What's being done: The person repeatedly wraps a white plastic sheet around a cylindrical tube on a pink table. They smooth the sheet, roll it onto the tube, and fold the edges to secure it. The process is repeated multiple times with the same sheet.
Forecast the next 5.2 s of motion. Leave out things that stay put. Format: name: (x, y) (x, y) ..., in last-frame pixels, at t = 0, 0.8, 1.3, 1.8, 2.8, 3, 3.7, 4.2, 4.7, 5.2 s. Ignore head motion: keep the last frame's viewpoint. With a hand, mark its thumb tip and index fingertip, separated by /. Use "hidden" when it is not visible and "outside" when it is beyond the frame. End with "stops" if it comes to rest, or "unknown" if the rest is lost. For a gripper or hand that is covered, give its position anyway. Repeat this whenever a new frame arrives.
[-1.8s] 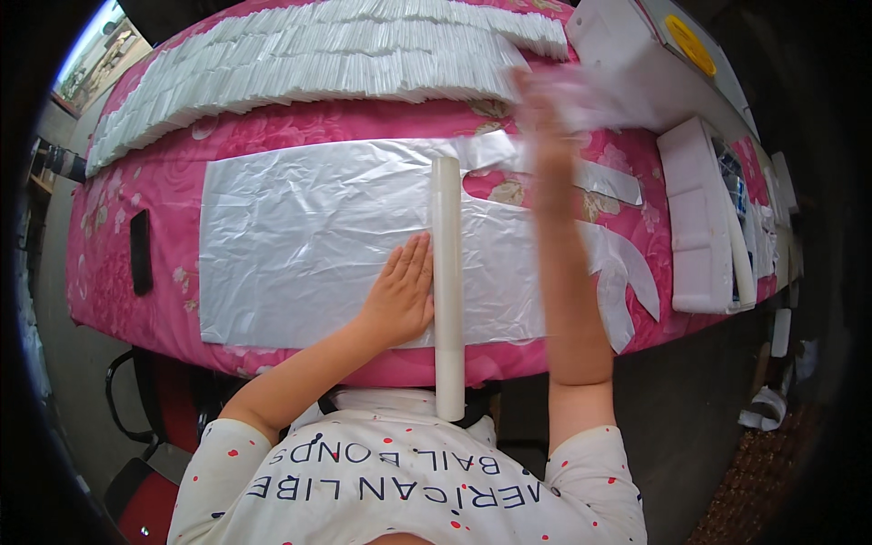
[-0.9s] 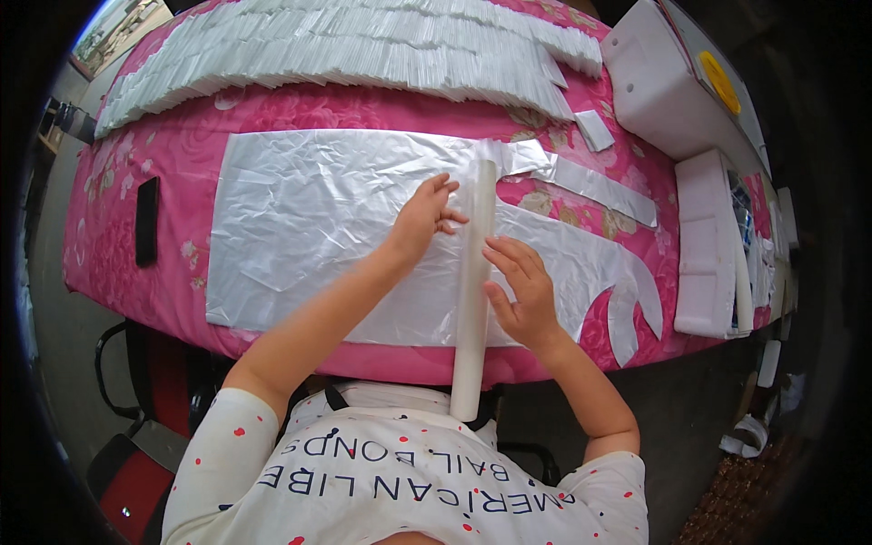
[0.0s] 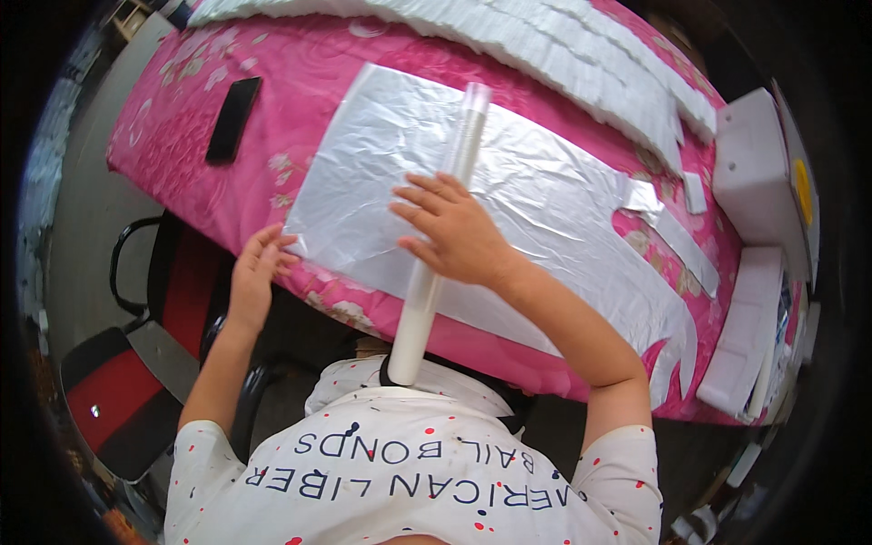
white cylindrical tube: (437, 238) (391, 220) (342, 189) (360, 180) (449, 212) (421, 261) (402, 312) (372, 342) (466, 281) (477, 266)
thin white plastic apron sheet: (413, 193) (378, 182) (342, 156) (367, 147) (484, 180) (454, 227) (444, 285) (569, 244) (517, 241) (515, 237)
left hand: (274, 245)/(282, 225) (339, 323)/(329, 283) (324, 308)/(293, 263) (361, 320)/(365, 269) (379, 271)/(414, 274) (384, 298)/(396, 321) (369, 360)/(371, 351) (327, 383)/(340, 364) (453, 301)/(476, 270) (454, 376)/(486, 323)
right hand: (401, 247)/(393, 209) (329, 247)/(324, 201) (308, 221)/(300, 184) (368, 196)/(369, 172) (398, 300)/(405, 286) (414, 334)/(414, 310) (522, 234)/(519, 235) (650, 197)/(647, 198) (578, 175)/(576, 173) (577, 202)/(587, 175)

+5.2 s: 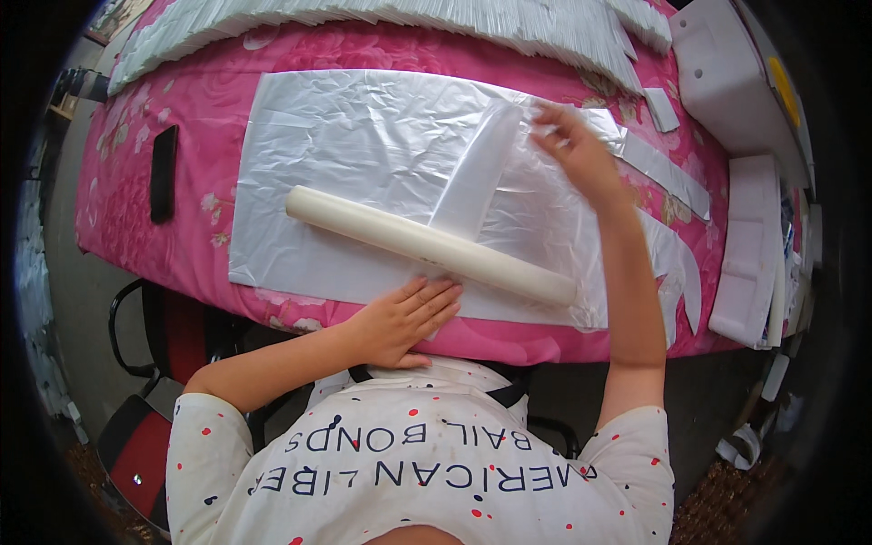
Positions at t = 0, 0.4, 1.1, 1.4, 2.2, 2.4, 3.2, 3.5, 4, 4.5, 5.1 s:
white cylindrical tube: (429, 245) (524, 185) (458, 195) (470, 122) stops
thin white plastic apron sheet: (463, 204) (451, 218) (445, 227) (444, 228) (446, 236) (447, 242) (459, 192) (455, 191) (452, 231) (444, 230) (445, 217)
left hand: (433, 364)/(453, 303) (438, 369)/(461, 315) (431, 341)/(462, 319) (417, 347)/(448, 332) (410, 324)/(432, 293) (415, 318)/(435, 267) (448, 279)/(449, 219) (440, 263)/(448, 212) (421, 274)/(447, 248) (419, 262)/(416, 215) (476, 270)/(461, 189)
right hand: (517, 150)/(526, 117) (547, 227)/(557, 187) (498, 210)/(484, 177) (499, 155)/(483, 123) (461, 287)/(444, 263) (465, 284)/(451, 264) (463, 226)/(470, 238) (472, 229)/(463, 192) (472, 250)/(453, 238) (467, 247)/(468, 248) (463, 232)/(472, 247)

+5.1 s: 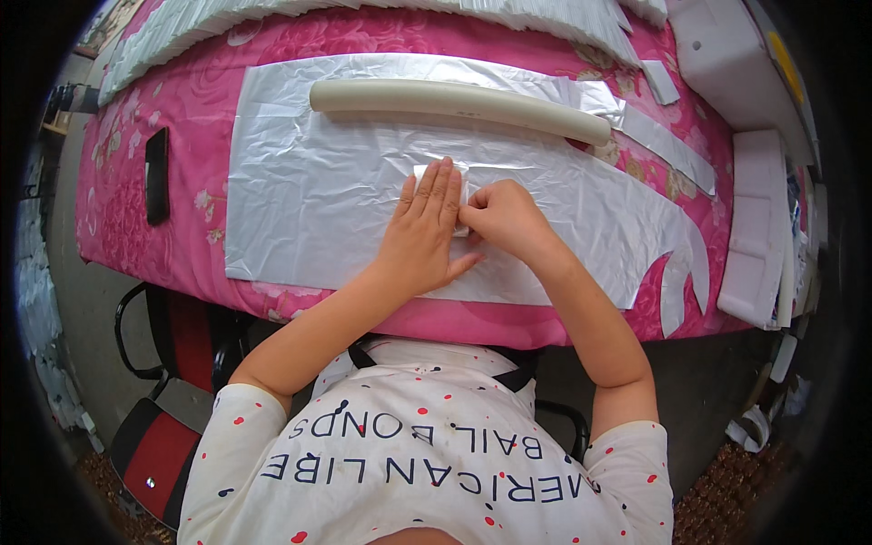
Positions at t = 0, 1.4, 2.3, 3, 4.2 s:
white cylindrical tube: (462, 101) (462, 101) (462, 113) (494, 221) (471, 229)
thin white plastic apron sheet: (443, 199) (663, 82) stops
thin white plastic apron sheet: (402, 170) (402, 170) (402, 170) (529, 206) (497, 193)
left hand: (475, 252)/(455, 168) (395, 316)/(358, 235) (445, 278)/(445, 202) (483, 282)/(488, 207) (357, 220)/(336, 161)
right hand: (460, 213)/(470, 227) (660, 113)/(666, 116) (536, 172)/(541, 132) (699, 275)/(710, 259) (670, 243)/(682, 227)

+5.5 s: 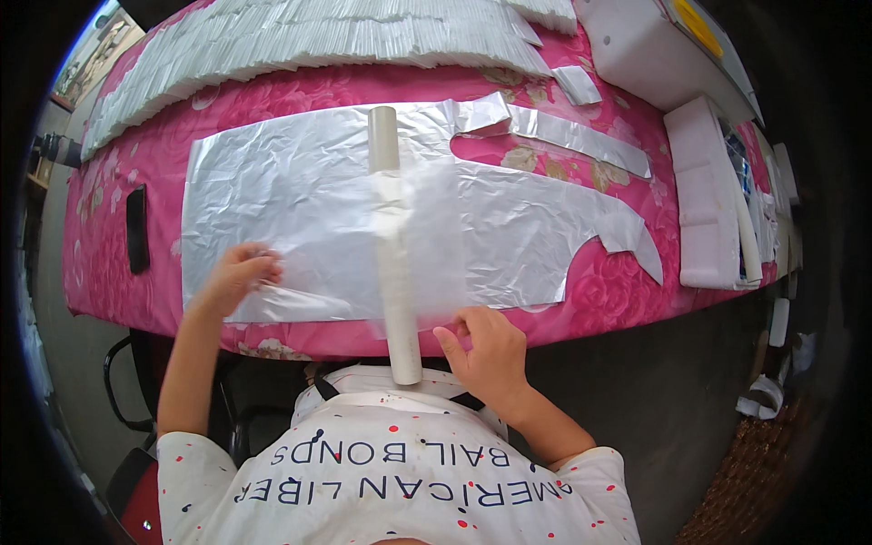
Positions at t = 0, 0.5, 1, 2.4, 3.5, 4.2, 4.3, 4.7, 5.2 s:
white cylindrical tube: (392, 245) (375, 246) (424, 243) (426, 242) (431, 242) (255, 257) (245, 259) (221, 255) hidden
thin white plastic apron sheet: (354, 238) (322, 220) (316, 216) (365, 210) (337, 216) (211, 245) (211, 244) (203, 230) (227, 239)
left hand: (274, 259)/(281, 258) (239, 251)/(243, 256) (254, 234)/(259, 202) (407, 255)/(405, 210) (372, 142)/(390, 149) (172, 315)/(183, 296) (189, 339)/(192, 320) (248, 351)/(196, 330) (198, 264)/(180, 269)
right hand: (432, 338)/(455, 330) (381, 353)/(409, 346) (420, 348)/(443, 343) (553, 67)/(542, 51) (452, 281)/(437, 234) (248, 309)/(227, 272) (248, 289)/(225, 255) (193, 284)/(177, 254) unknown

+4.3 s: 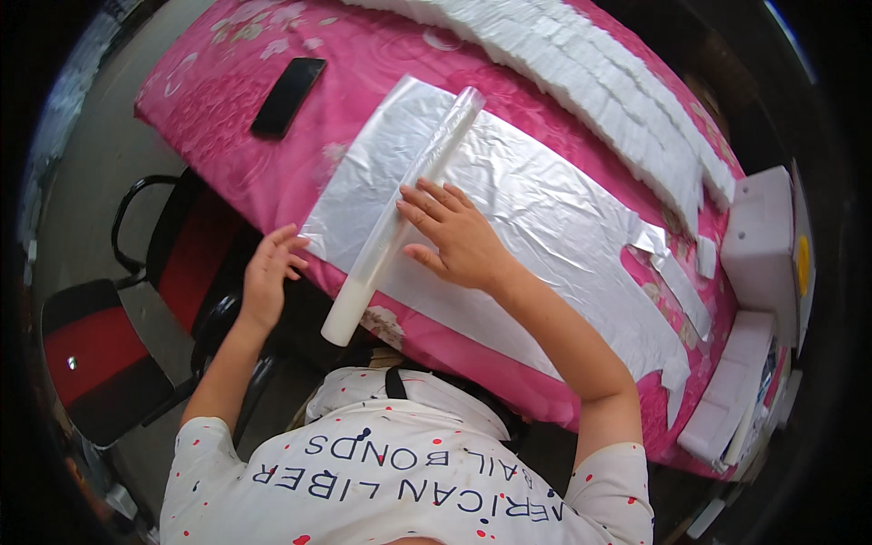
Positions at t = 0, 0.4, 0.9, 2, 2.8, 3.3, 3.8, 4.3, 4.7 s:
white cylindrical tube: (401, 215) (364, 187) hidden (391, 215) (390, 169) (516, 235) (515, 258) (450, 320) (452, 325)
thin white plastic apron sheet: (399, 184) (373, 155) (383, 179) (389, 179) (404, 143) (541, 209) (544, 236) (495, 301) (497, 305)
left hand: (285, 245)/(295, 226) (337, 295)/(294, 239) (337, 179)/(310, 168) (339, 262)/(346, 254) (380, 305)/(378, 278) (408, 338)/(498, 372) (467, 313)/(464, 309) (409, 358)/(404, 368) (410, 363)/(403, 367)
right hand: (402, 251)/(397, 202) (324, 195)/(327, 154) unknown

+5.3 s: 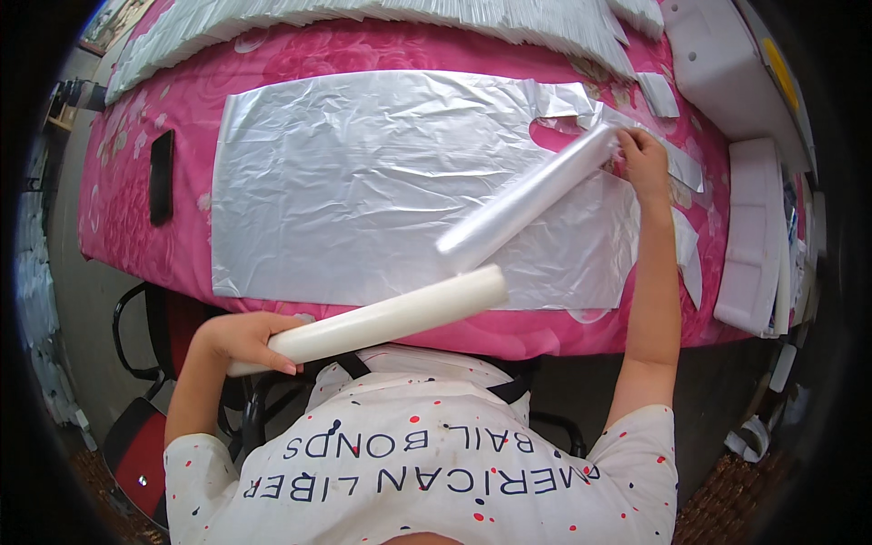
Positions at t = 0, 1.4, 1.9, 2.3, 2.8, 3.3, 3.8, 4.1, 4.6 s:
white cylindrical tube: (371, 324) (587, 168) (452, 182) (463, 117) stops
thin white plastic apron sheet: (527, 199) (446, 207) (443, 223) (441, 229) (444, 230) (450, 197) (451, 191) (452, 189) (445, 256)
left hand: (299, 372)/(322, 340) (429, 351)/(449, 290) (426, 333)/(455, 309) (404, 339)/(434, 320) (411, 317)/(431, 277) (423, 257)/(416, 201) (436, 262)/(444, 211) (423, 244)/(445, 209) (411, 301)/(437, 267)
right hand: (619, 132)/(615, 135) (587, 199)/(601, 166) (475, 199)/(465, 162) (477, 196)/(449, 165) (465, 287)/(446, 266) (465, 231)/(468, 245) (471, 234)/(480, 217) (480, 236)/(459, 207) (470, 285)/(456, 271)

